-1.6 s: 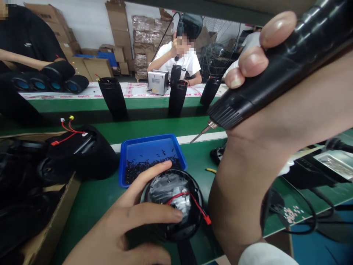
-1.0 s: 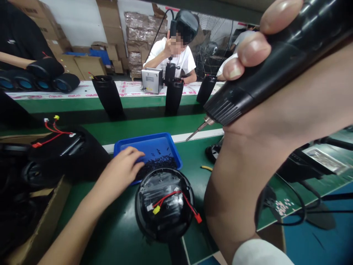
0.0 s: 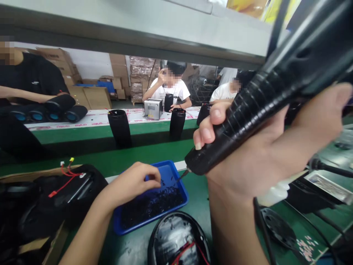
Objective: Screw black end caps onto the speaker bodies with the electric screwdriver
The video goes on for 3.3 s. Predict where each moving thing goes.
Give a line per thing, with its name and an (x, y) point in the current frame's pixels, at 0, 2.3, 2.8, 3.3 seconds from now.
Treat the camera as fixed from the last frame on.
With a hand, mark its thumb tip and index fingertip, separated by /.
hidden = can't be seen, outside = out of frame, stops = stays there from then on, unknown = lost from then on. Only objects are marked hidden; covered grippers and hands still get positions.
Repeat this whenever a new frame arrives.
black speaker body with wires: (179, 244) (179, 244) (178, 257) (174, 258)
left hand: (160, 185)/(158, 188) (192, 214)/(174, 153) (165, 187)/(165, 188) outside/(145, 229)

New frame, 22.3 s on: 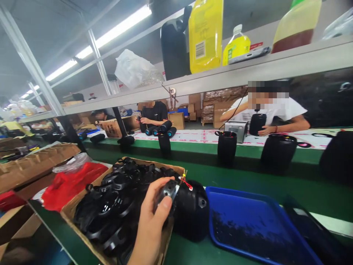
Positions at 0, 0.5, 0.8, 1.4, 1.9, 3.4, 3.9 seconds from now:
black round end cap: (168, 197) (167, 200) (163, 192) (163, 190) (168, 188) (169, 182) (166, 182)
black speaker body with wires: (191, 211) (191, 211) (191, 211) (193, 215) (198, 210) (185, 213) (182, 217)
left hand: (170, 192)/(168, 181) (173, 197)/(173, 184) (152, 180)/(156, 173) (154, 174)/(162, 167) (173, 196)/(171, 168) (171, 171)/(167, 167) (168, 183)/(166, 165)

